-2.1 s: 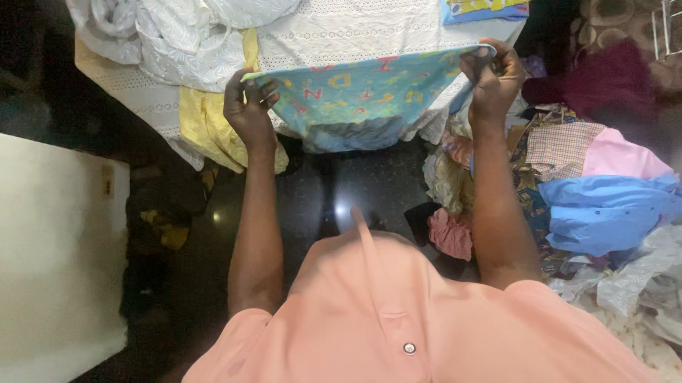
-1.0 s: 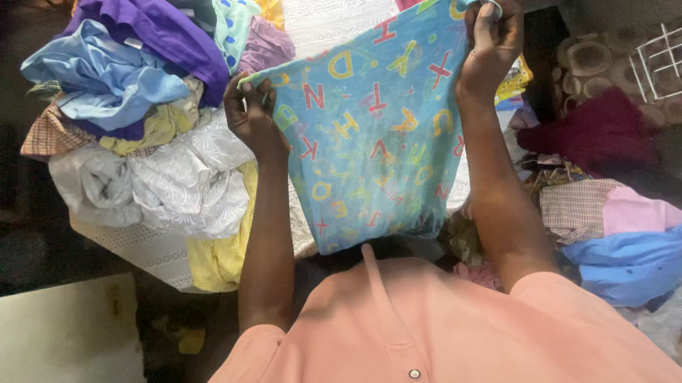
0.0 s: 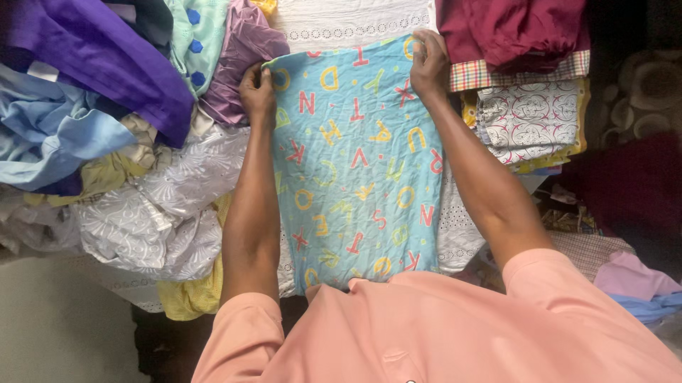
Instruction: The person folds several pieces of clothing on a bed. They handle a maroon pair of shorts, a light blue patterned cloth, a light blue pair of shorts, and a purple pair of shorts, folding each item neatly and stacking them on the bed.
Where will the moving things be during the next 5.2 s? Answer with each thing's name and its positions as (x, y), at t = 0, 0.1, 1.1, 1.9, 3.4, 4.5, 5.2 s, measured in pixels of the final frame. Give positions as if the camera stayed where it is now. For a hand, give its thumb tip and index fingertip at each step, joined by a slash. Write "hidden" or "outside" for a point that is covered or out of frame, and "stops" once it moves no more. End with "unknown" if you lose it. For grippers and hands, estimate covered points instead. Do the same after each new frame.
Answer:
light blue alphabet-print cloth: (357, 176) (359, 178) (360, 192) (360, 209) (375, 247) (370, 193) (401, 183)
left hand: (267, 69)/(267, 62) (267, 72)/(262, 60) (318, 192)/(307, 169) (340, 264)/(335, 242) (294, 307)/(298, 309) (369, 237)/(360, 237) (445, 62)/(434, 58)
right hand: (416, 42)/(418, 31) (412, 59)/(421, 31) (406, 197)/(421, 174) (425, 268)/(423, 250) (462, 289)/(468, 288) (452, 216)/(464, 213) (461, 178)/(472, 177)

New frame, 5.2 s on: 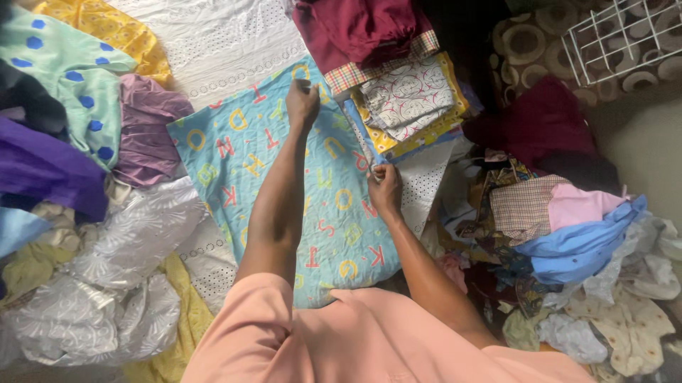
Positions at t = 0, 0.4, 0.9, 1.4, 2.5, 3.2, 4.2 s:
light blue alphabet-print cloth: (320, 197) (329, 202) (314, 196) (320, 187) (283, 194) (284, 193) (276, 204)
left hand: (315, 84)/(307, 83) (315, 70)/(312, 70) (293, 55)/(290, 61) (302, 39)/(301, 44) (175, 130)/(175, 130) (225, 241)/(232, 225) (253, 271)/(259, 254)
right hand: (368, 175)/(377, 171) (360, 182)/(370, 180) (363, 185)/(368, 183) (391, 168)/(399, 166) (228, 256)/(235, 247) (241, 254)/(240, 248) (307, 306)/(307, 291)

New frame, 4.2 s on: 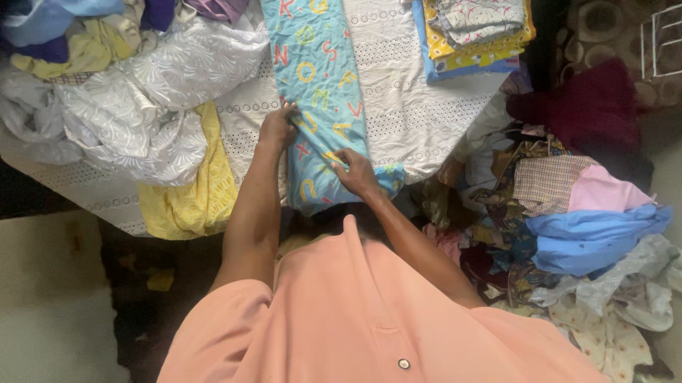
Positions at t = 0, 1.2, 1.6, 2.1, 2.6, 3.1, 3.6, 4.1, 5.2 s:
light blue alphabet-print cloth: (320, 90) (326, 88) (329, 93) (333, 89) (331, 86) (336, 91) (336, 91) (323, 86) (331, 107)
left hand: (288, 125)/(298, 112) (297, 185)/(290, 184) (303, 193)/(294, 196) (320, 203)/(319, 204) (312, 198)/(307, 196) (302, 139)/(300, 139) (294, 25)/(296, 34) outside (274, 46)/(275, 38)
right hand: (333, 164)/(336, 153) (348, 181)/(358, 173) (354, 190)/(365, 182) (380, 194)/(385, 194) (384, 185)/(387, 181) (386, 129)/(384, 132) (378, 38)/(378, 50) outside (360, 34)/(354, 15)

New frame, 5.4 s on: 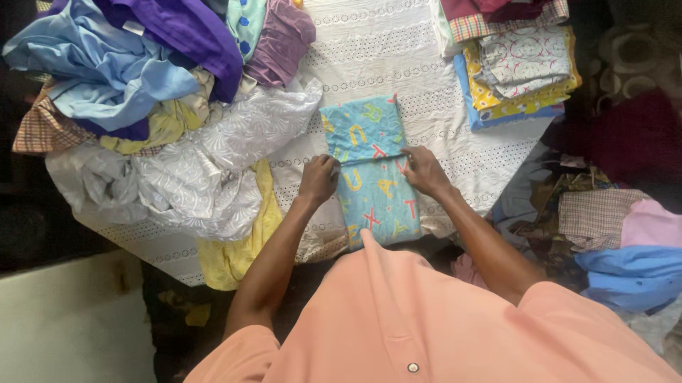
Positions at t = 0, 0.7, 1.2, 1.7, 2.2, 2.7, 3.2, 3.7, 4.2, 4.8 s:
light blue alphabet-print cloth: (371, 172) (367, 173) (369, 171) (360, 126) (366, 158) (365, 164) (363, 162) (361, 127) (367, 183) (371, 183)
left hand: (336, 174)/(337, 166) (321, 114)/(322, 101) (319, 112)/(320, 100) (306, 32)/(307, 25) (320, 121)/(326, 114) (328, 149)/(318, 144) (329, 110)/(319, 110) (321, 80)/(317, 73) (340, 223)/(331, 208) (349, 181)/(341, 173)
right hand: (402, 170)/(401, 150) (382, 107)/(383, 87) (391, 101)/(386, 93) (391, 15)/(384, 12) (406, 107)/(403, 101) (402, 153)/(409, 145) (385, 106)/(400, 102) (397, 72)/(398, 61) (417, 209)/(415, 193) (394, 185)/(406, 173)

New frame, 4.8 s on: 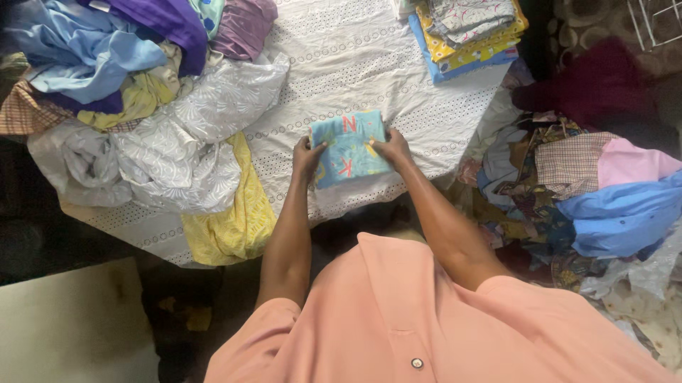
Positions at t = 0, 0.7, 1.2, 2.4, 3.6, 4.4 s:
light blue alphabet-print cloth: (350, 147) (411, 156) (473, 107) outside outside outside
left hand: (325, 143)/(318, 138) (391, 136)/(387, 133) (454, 71)/(452, 78) outside (450, 111)/(427, 107) (380, 191)/(372, 188)
right hand: (370, 142)/(382, 132) (454, 145)/(448, 135) (539, 81)/(530, 79) outside (486, 58)/(472, 47) (391, 186)/(386, 188)

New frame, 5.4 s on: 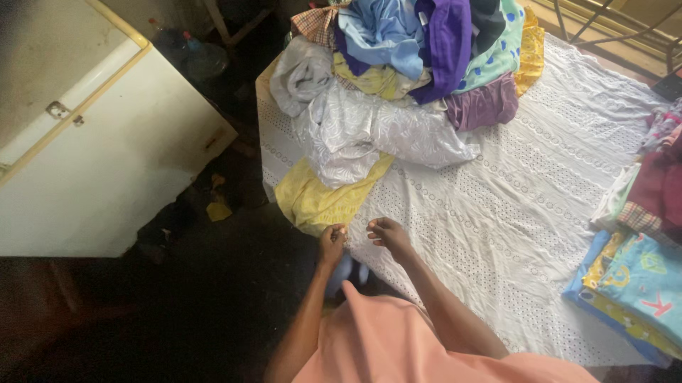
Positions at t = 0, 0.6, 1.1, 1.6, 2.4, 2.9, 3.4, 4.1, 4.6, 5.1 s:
light blue garment with navy patch: (384, 32) (384, 32) (377, 5) (364, 57) (355, 154) (361, 237) (379, 308) (405, 327) (405, 320) (382, 304)
left hand: (344, 228)/(344, 225) (325, 97)/(330, 97) (332, 55)/(337, 57) (335, 95)/(337, 67) (334, 174)/(339, 144) (331, 206)/(330, 194) (366, 284)/(370, 292) (407, 334)/(412, 324) (393, 336)/(383, 327) (393, 338)/(389, 330)
right hand: (371, 225)/(371, 225) (372, 93)/(376, 89) (367, 23)/(369, 15) (330, 94)/(336, 87) (337, 187)/(348, 161) (352, 248)/(366, 227) (421, 374)/(418, 335) (444, 380)/(438, 378) (475, 361)/(478, 361) (404, 342)/(389, 329)

